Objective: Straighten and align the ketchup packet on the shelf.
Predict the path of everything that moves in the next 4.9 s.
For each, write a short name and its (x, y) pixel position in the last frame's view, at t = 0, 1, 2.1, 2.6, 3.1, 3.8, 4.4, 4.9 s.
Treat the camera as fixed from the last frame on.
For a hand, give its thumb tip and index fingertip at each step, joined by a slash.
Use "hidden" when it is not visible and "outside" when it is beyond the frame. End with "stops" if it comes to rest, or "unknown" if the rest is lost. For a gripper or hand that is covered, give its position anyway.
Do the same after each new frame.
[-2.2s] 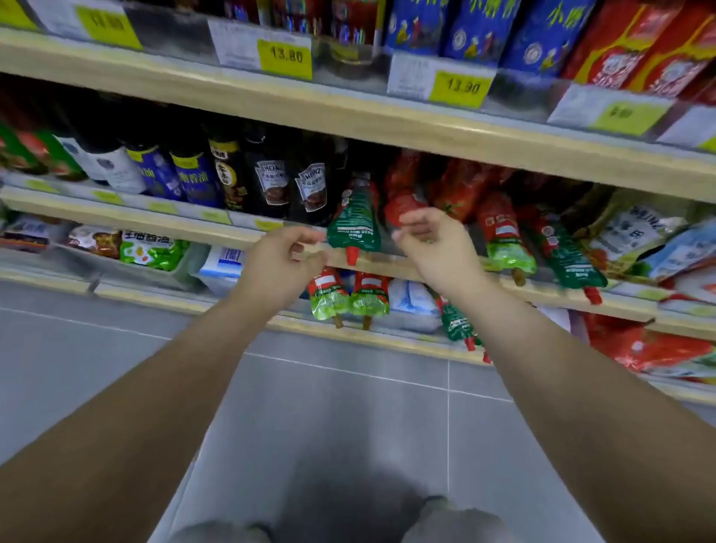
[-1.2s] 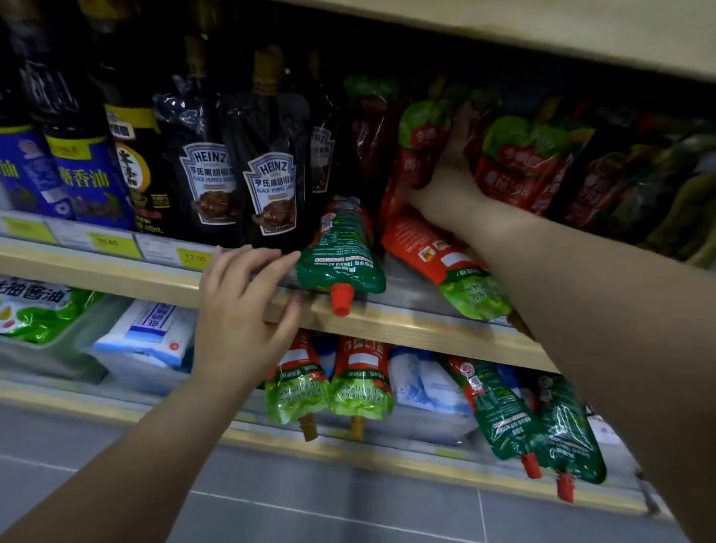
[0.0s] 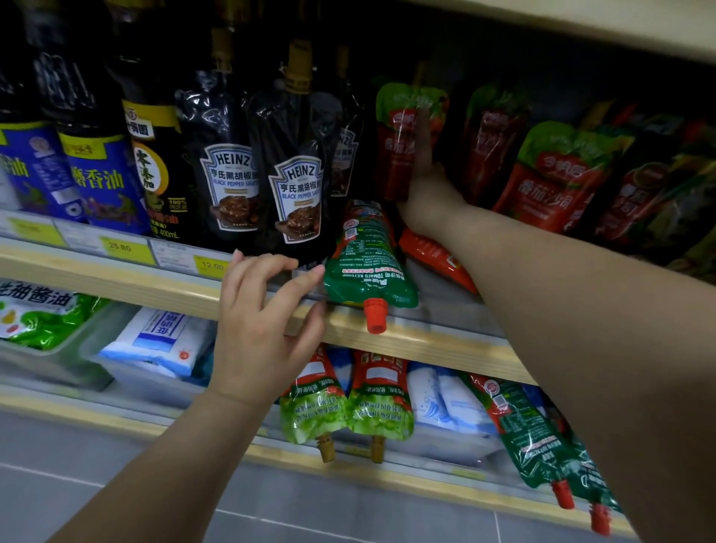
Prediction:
red ketchup pouch with gold cap: (554, 185) (549, 194) (470, 157) (462, 161) stops
dark green ketchup pouch with red cap: (635, 199) (635, 199) (635, 199) (642, 173) (655, 190) (596, 184) (592, 186) (642, 182)
left hand: (313, 296)/(312, 268) (360, 315)/(331, 267) (355, 310)/(330, 267) (469, 321)/(449, 265) (506, 341)/(496, 293) stops
right hand: (404, 196)/(427, 112) (546, 243)/(603, 141) (466, 201)/(505, 126) (539, 218)/(581, 151) (562, 214)/(631, 136) (538, 209)/(580, 130) (523, 204)/(566, 130) (631, 219)/(683, 156)

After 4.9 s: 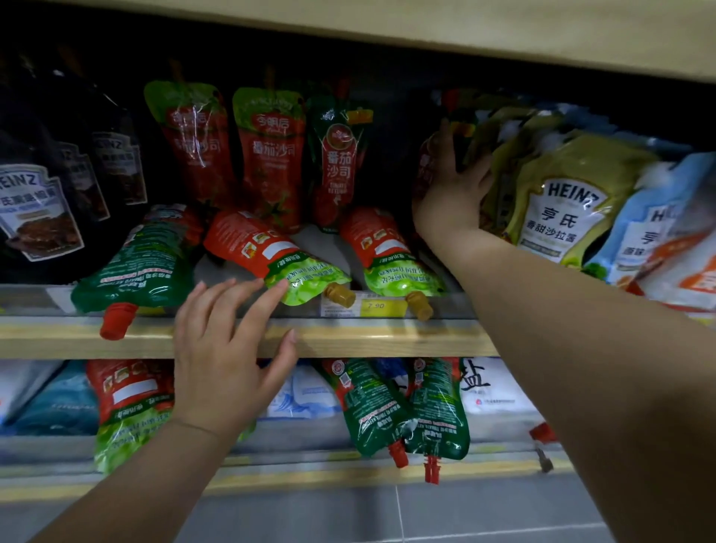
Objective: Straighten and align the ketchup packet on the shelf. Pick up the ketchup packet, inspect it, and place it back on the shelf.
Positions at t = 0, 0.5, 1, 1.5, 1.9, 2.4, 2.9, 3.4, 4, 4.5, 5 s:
dark green ketchup pouch with red cap: (432, 162) (427, 160) (402, 158) stops
red ketchup pouch with gold cap: (386, 253) (386, 253) (386, 253) (386, 253) (381, 249) (370, 234) (368, 225) (354, 197) (309, 178) (311, 180) (258, 168)
red ketchup pouch with gold cap: (268, 253) (268, 253) (268, 253) (268, 253) (268, 253) (268, 253) (268, 253) (268, 253) (268, 253) (250, 246) (198, 254)
left hand: (289, 320)/(276, 280) (288, 319)/(276, 279) (290, 320)/(277, 279) (292, 323)/(275, 278) (318, 316)/(302, 260) (381, 263)/(356, 180) (356, 229)/(351, 207) (318, 266)/(301, 215) (270, 320)/(271, 245) (279, 282)/(297, 249) (141, 237)/(179, 213)
right hand: (427, 186)/(448, 123) (425, 178)/(451, 107) (406, 185)/(425, 111) (380, 203)/(386, 176) (396, 312)/(384, 252) (387, 214)/(396, 206) (364, 251)/(387, 193) (344, 222)/(362, 201) (299, 205)/(321, 186) (303, 206)/(326, 184) (254, 198)/(279, 177)

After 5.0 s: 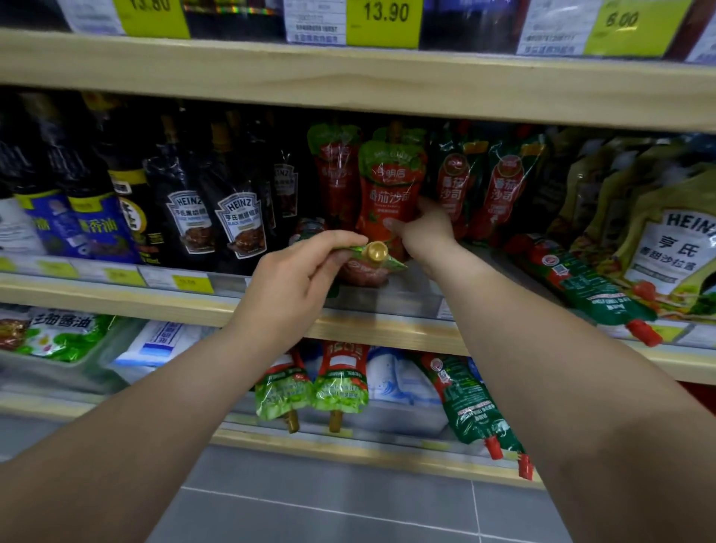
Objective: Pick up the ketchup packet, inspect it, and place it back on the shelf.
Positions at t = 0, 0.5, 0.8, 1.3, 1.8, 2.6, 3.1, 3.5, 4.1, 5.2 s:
red ketchup pouch with gold cap: (367, 262) (368, 253) (374, 252) (283, 216) (199, 269) (261, 275) (342, 287) (347, 289) (297, 244) (316, 207)
dark green ketchup pouch with red cap: (307, 232) hidden hidden hidden (302, 256) (366, 253) (472, 265) (469, 279) stops
left hand: (343, 250)/(363, 233) (342, 229)/(360, 215) (344, 218)/(358, 197) (280, 206)/(283, 201) (187, 248)/(192, 244) (254, 250)/(260, 251) (342, 264)/(346, 261) (348, 267)/(350, 264) (296, 246)/(289, 235) (272, 297)/(270, 277)
right hand: (382, 216)/(399, 198) (396, 282)/(377, 234) (363, 273)/(370, 243) (297, 246)/(299, 208) (306, 307)/(284, 253) (378, 223)/(376, 209) (495, 280)/(478, 253) (468, 318)/(439, 257) (308, 300)/(327, 176) (324, 244)/(337, 160)

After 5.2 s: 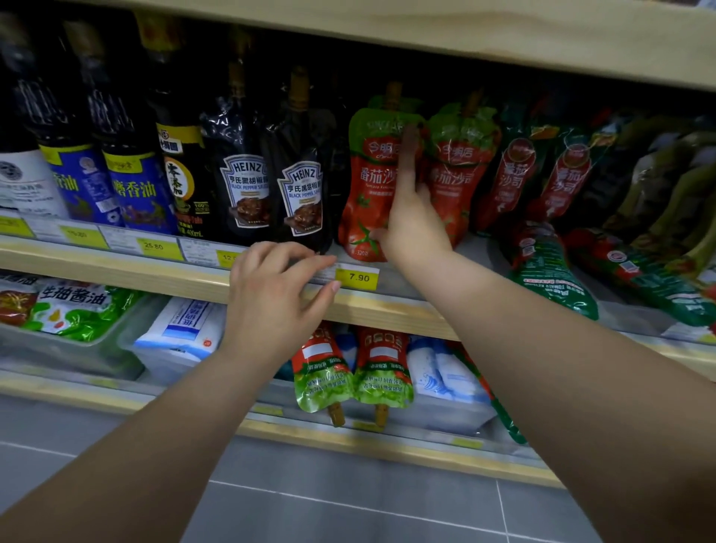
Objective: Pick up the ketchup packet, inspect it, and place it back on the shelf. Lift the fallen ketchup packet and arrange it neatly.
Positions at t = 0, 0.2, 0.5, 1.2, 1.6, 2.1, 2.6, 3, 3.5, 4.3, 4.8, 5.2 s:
red ketchup pouch with gold cap: (378, 185) (371, 178) (371, 174) (365, 178) stops
dark green ketchup pouch with red cap: (546, 269) (546, 269) (546, 269) (542, 265) (591, 260) (572, 236) (549, 214) (538, 211) (523, 193) (518, 199) stops
dark green ketchup pouch with red cap: (647, 277) (647, 277) (647, 277) (647, 277) (647, 277) (647, 277) (647, 277) (647, 277) (647, 277) (653, 265) (681, 247) (677, 239)
left hand: (333, 280)/(328, 258) (331, 280)/(327, 258) (330, 281)/(325, 258) (474, 289)/(467, 252) (546, 292)/(537, 220) (566, 256)/(555, 222) (555, 260)/(541, 159) (528, 255)/(546, 156) (516, 237)/(527, 145) (615, 289)/(624, 216) (660, 265)/(640, 226) (652, 258)/(622, 230)
right hand: (380, 226)/(412, 133) (377, 217)/(403, 131) (374, 215)/(397, 130) (522, 327)/(521, 261) (582, 261)/(591, 252) (588, 243)/(626, 193) (539, 256)/(555, 221) (559, 272)/(558, 263) (565, 272)/(555, 272) (689, 291)/(671, 264) outside (632, 283)/outside

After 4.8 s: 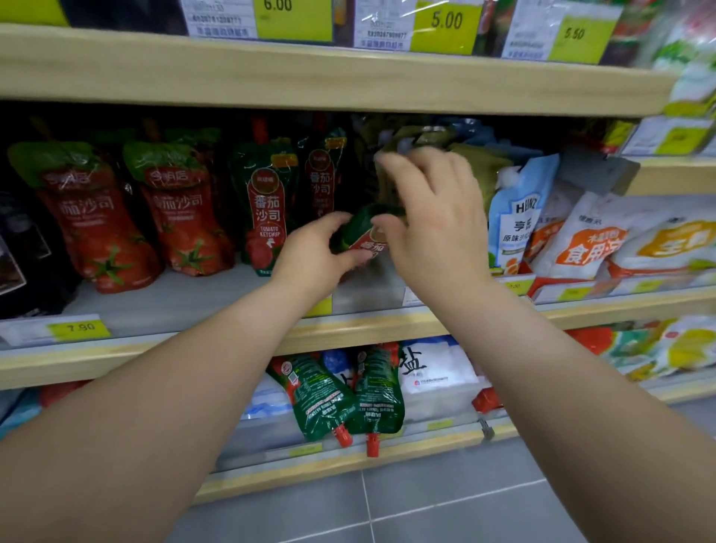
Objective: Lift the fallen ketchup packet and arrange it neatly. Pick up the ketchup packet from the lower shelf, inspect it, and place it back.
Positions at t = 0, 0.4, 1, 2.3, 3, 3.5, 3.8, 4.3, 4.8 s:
dark green ketchup pouch with red cap: (367, 232) (355, 226) (338, 207) (299, 222) stops
dark green ketchup pouch with red cap: (317, 396) (317, 396) (317, 396) (300, 390) (279, 400) (245, 381) (207, 309) (289, 215) (364, 223)
left hand: (369, 248)/(356, 216) (357, 244)/(344, 223) (293, 306)/(290, 288) (260, 430)/(265, 396) (298, 411)/(273, 340) (255, 416)/(264, 348) (242, 319)/(219, 284) (253, 301)/(230, 255) (273, 315)/(261, 291)
right hand: (385, 215)/(389, 162) (347, 270)/(379, 179) (347, 238)/(369, 162) (321, 431)/(308, 381) (271, 334)/(285, 331) (243, 289)/(263, 266) (214, 360)/(277, 260) (283, 275)/(353, 184) (353, 261)/(402, 209)

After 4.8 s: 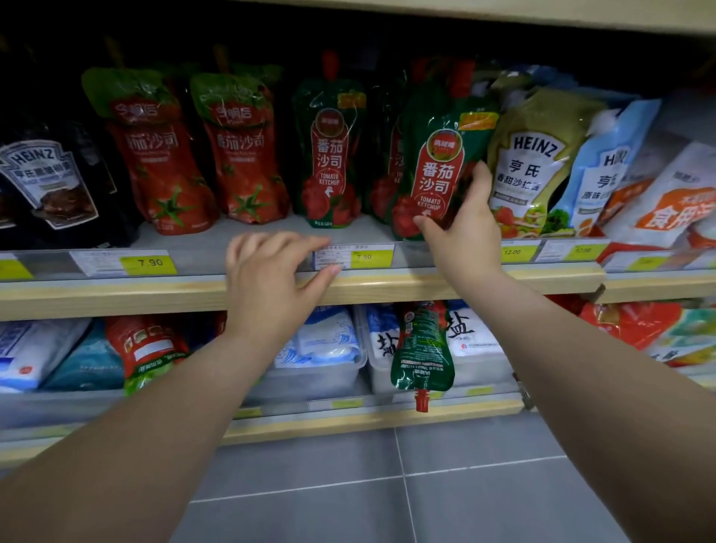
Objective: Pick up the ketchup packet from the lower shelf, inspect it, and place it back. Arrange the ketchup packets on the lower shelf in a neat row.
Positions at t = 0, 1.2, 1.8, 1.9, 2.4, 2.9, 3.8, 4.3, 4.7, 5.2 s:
dark green ketchup pouch with red cap: (423, 347) (422, 339) (399, 327) (382, 329) (329, 265) (352, 154) (386, 183) stops
red ketchup pouch with gold cap: (238, 359) (238, 359) (238, 359) (238, 359) (238, 359) (238, 359) (238, 359) (238, 359) (214, 349) (186, 348)
left hand: (337, 263)/(324, 240) (358, 373)/(361, 333) (400, 374)/(380, 292) (387, 370)/(369, 293) (345, 308)/(320, 244) (363, 197)/(322, 137) (327, 232)/(311, 199) (175, 376)/(168, 349) (146, 399)/(141, 366) (210, 371)/(182, 308)
right hand: (417, 215)/(475, 159) (425, 391)/(417, 370) (413, 263)/(415, 267) (400, 244)/(400, 251) (357, 135)/(346, 154) (387, 258)/(389, 243) (359, 282)/(363, 253) (246, 399)/(214, 357) (251, 382)/(217, 362) (215, 312)/(209, 301)

